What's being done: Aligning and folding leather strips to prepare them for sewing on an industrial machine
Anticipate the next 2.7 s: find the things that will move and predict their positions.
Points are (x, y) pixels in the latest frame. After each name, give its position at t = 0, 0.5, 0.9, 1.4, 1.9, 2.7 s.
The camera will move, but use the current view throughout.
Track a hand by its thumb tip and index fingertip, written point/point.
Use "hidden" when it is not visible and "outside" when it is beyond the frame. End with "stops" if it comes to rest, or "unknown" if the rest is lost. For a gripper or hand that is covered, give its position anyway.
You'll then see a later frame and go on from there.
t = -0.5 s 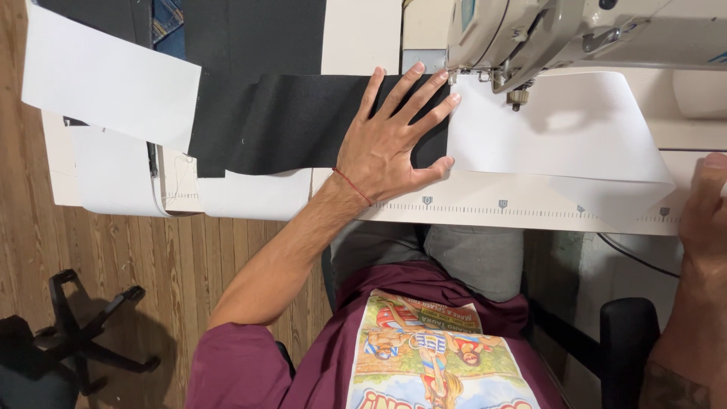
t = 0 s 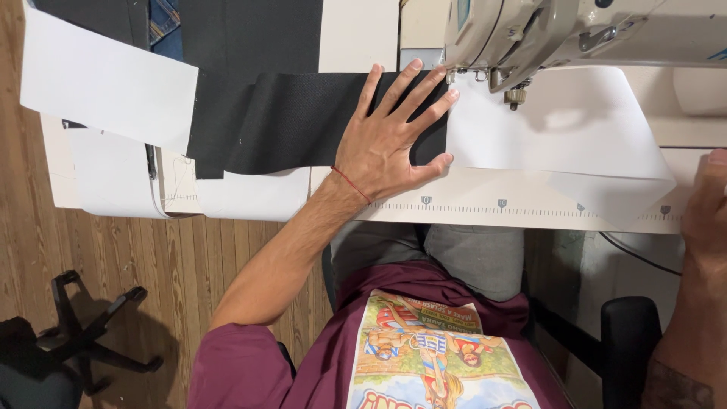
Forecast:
black and white leather strip: (373, 119) (372, 114) (376, 108) (376, 108) (375, 96) (376, 57)
left hand: (449, 154)/(456, 91) (452, 153)/(458, 90) (452, 145)/(449, 86) (440, 137)/(448, 82) (443, 126)/(451, 66) (444, 88)/(448, 50)

